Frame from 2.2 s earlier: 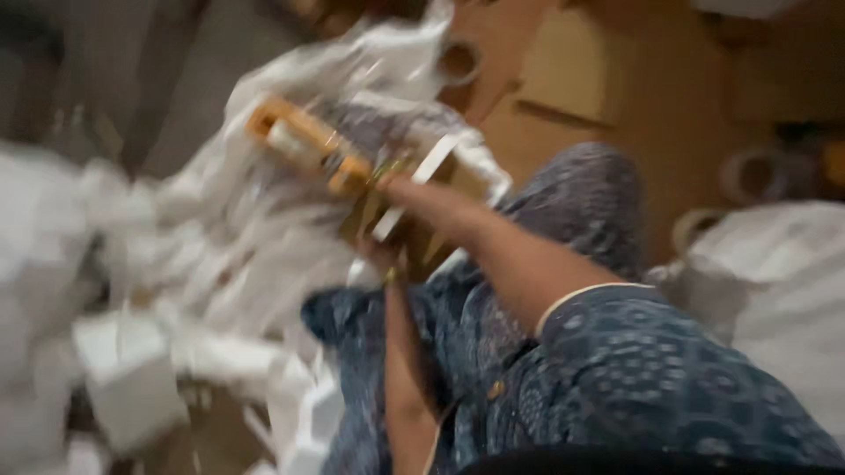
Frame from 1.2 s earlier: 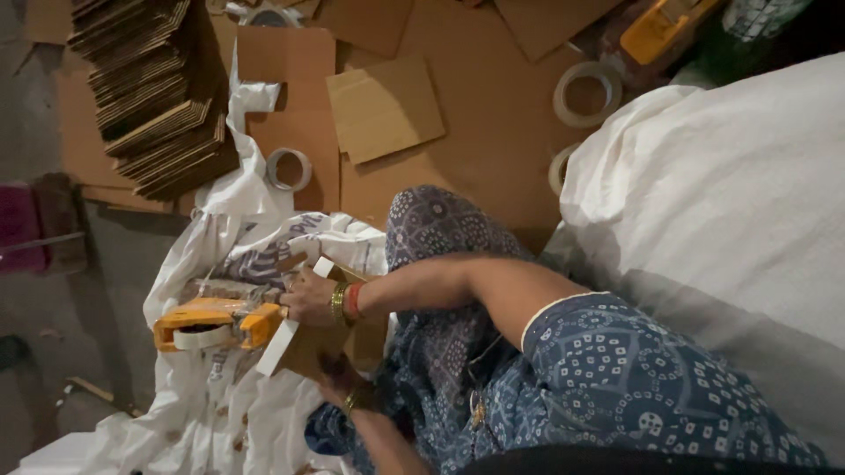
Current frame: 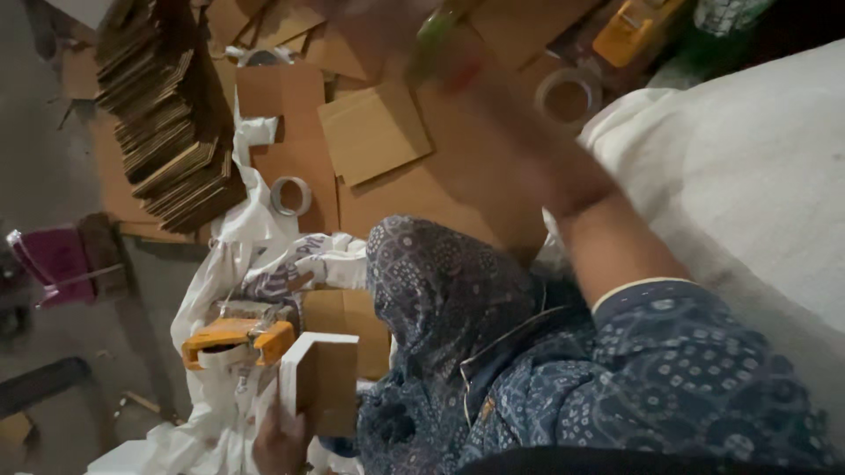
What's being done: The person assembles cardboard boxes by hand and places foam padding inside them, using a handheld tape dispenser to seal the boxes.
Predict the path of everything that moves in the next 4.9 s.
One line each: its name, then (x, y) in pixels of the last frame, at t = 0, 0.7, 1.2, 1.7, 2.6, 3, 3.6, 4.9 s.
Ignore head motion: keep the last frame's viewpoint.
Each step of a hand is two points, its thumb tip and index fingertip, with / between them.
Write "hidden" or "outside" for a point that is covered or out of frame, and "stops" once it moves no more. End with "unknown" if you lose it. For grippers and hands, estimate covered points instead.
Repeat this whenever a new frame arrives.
foam corner piece with cardboard lining: (321, 380) (332, 400) (350, 366) (344, 371) (352, 351) (329, 352) (328, 352) (336, 345)
left hand: (306, 419)/(276, 390) (317, 426)/(291, 395) (336, 381)/(315, 356) (331, 384)/(303, 366) (341, 370)/(315, 354) (323, 372)/(306, 360) (323, 374)/(298, 355) (323, 368)/(316, 358)
right hand: (307, 161)/(290, 130) (309, 350)/(298, 334) (349, 347)/(324, 342) (329, 333)/(321, 331) (238, 377)/(248, 358) (269, 362)/(280, 352) (334, 338)/(335, 327) (274, 353)/(276, 346)

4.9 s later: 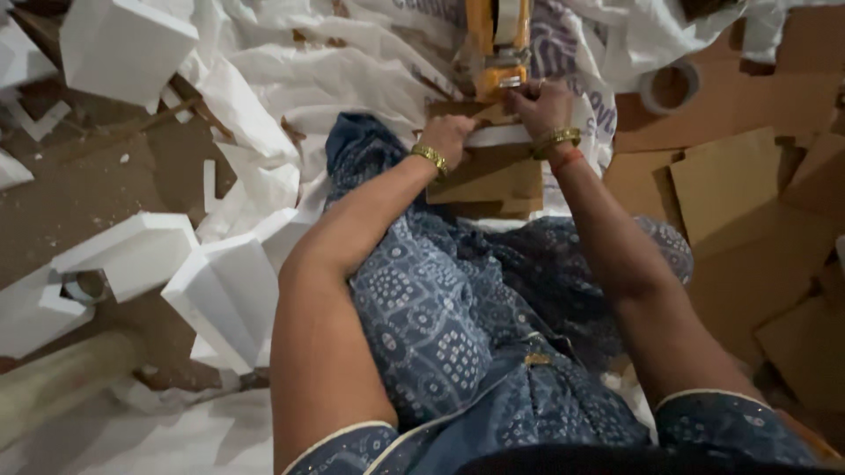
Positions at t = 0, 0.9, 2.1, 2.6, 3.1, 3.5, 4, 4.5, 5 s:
foam corner piece with cardboard lining: (491, 156) (488, 157) (513, 144) (518, 125) (540, 132) (534, 131) (532, 134) (520, 153) (499, 156)
left hand: (464, 142)/(472, 133) (460, 144)/(475, 124) (468, 136)/(478, 105) (478, 128)/(482, 94) (484, 139)/(491, 102) (476, 145)/(487, 111) (490, 154)/(490, 116) (485, 148)/(483, 119) (476, 146)/(480, 119)
right hand: (506, 95)/(508, 94) (512, 138)/(510, 128) (505, 46)/(512, 51) (506, 85)/(507, 88) (498, 148)/(496, 154) (499, 149)/(506, 151) (505, 151)/(504, 149) (493, 85)/(499, 86) (486, 109)/(487, 100)

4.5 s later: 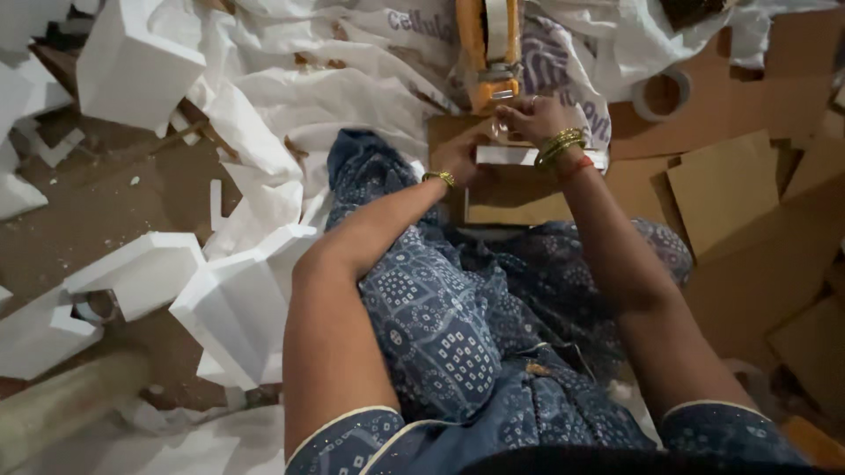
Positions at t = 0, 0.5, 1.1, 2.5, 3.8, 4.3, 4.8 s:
foam corner piece with cardboard lining: (526, 174) (504, 176) (502, 169) hidden hidden hidden hidden
white foam corner piece: (230, 314) (230, 314) (230, 314) (507, 90) (522, 179) (545, 149) (545, 152)
folded tan cardboard sheet: (723, 193) (723, 193) (723, 193) (723, 193) (723, 193) (723, 193) (756, 180)
brown cardboard sheet: (459, 135) (459, 135) (459, 135) (459, 135) (505, 133) (517, 107) hidden
left hand: (491, 169)/(489, 141) (481, 167)/(485, 141) (472, 146)/(478, 132) (437, 34)/(416, 19) (450, 120)/(452, 113) (491, 149)/(497, 120) (486, 140)/(499, 116)
right hand: (500, 109)/(506, 110) (491, 131)/(493, 122) (518, 146)/(520, 126) (588, 131)/(637, 39) (545, 174)/(538, 150) (524, 143)/(515, 124) (723, 197)/(786, 159)

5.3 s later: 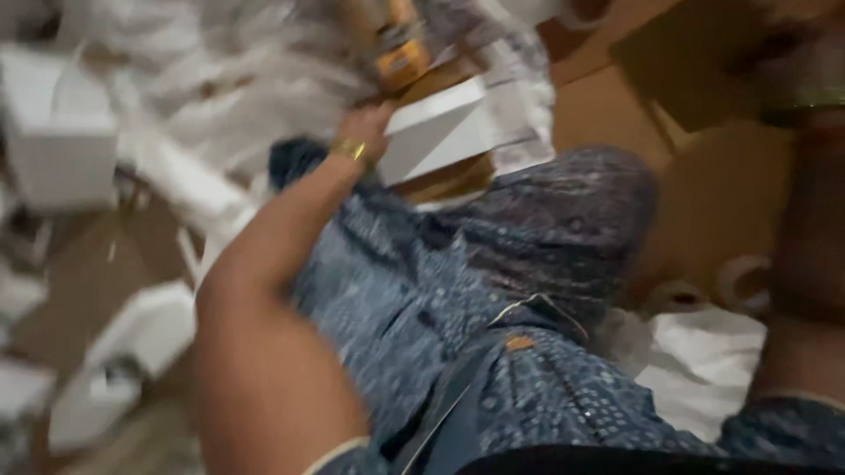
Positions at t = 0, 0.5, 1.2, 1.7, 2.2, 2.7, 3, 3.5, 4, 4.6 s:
white foam corner piece: (436, 129) (426, 130) (400, 122) (401, 128) (405, 127) (400, 122) (408, 134) (402, 136) (405, 137) (409, 142)
folded tan cardboard sheet: (693, 63) (385, 195) (369, 175) (374, 177) (370, 174) (360, 170) (387, 174) (376, 178) (377, 174) (388, 175)
left hand: (387, 136)/(389, 110) (398, 141)/(408, 115) (366, 139)/(370, 126) (378, 147)/(384, 128) (381, 149)/(382, 132) (375, 150)/(384, 125) (378, 158)/(390, 128) (369, 160)/(383, 134) (371, 146)/(383, 137) (373, 152)/(385, 136)
right hand: (651, 110)/(670, 70) (425, 149)/(431, 149) (424, 129)/(405, 96) (417, 126)/(403, 102) (373, 65)/(382, 60) (431, 147)/(435, 154) (441, 143)/(454, 139) (437, 101)/(436, 93) (389, 91)/(390, 91) (449, 99)/(431, 108)

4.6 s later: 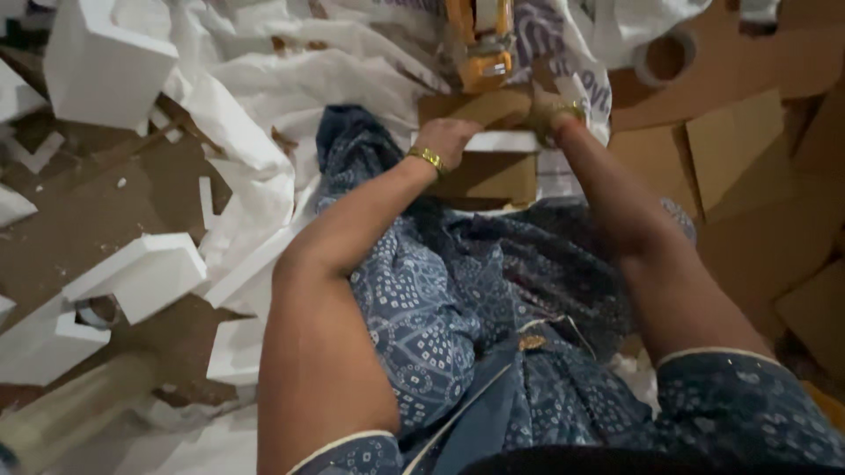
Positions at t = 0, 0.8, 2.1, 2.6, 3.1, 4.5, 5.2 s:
white foam corner piece: (491, 141) (527, 136) (541, 131) (531, 135) (529, 139) (544, 87) (498, 134)
folded tan cardboard sheet: (486, 169) (516, 169) (546, 151) (531, 170) (524, 177) (533, 142) (492, 165)
left hand: (460, 139)/(478, 129) (466, 144)/(477, 117) (491, 156)/(499, 120) (486, 150)/(491, 119) (491, 149)/(492, 128) (503, 135)/(490, 98) (483, 145)/(499, 117)
right hand: (540, 114)/(518, 116) (519, 79)/(534, 61) (513, 158)/(519, 152) (505, 101)/(511, 96) (495, 93)/(493, 93) (554, 139)/(576, 117) (506, 44)/(512, 48)

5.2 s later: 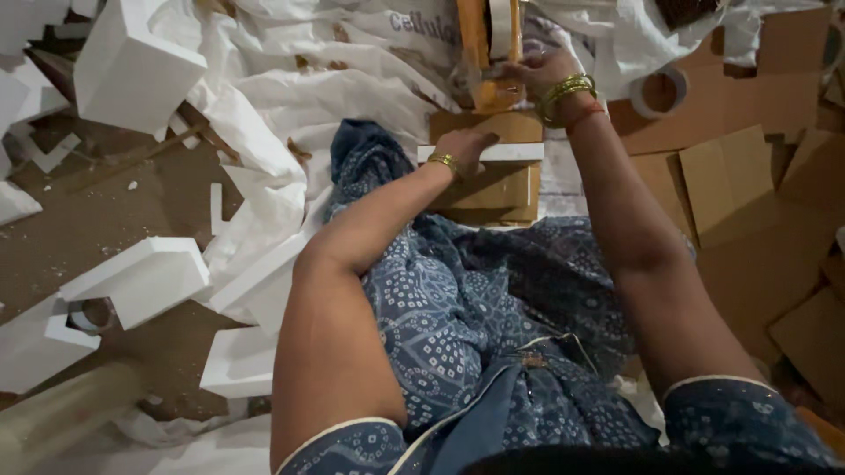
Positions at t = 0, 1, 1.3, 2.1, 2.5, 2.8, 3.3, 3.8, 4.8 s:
left hand: (481, 163)/(496, 137) (468, 155)/(486, 141) (466, 157)/(484, 142) (473, 143)/(482, 144) (462, 154)/(472, 149) (466, 150)/(472, 144) (473, 152)/(480, 147) (497, 166)/(497, 139) (443, 153)/(457, 134)
right hand: (505, 68)/(510, 73) (508, 170)/(522, 170) (522, 155)/(533, 152) (500, 99)/(500, 103) (494, 107)/(495, 108) (503, 130)/(506, 124) (515, 188)/(513, 182) (448, 206)/(444, 194) (519, 160)/(526, 146)

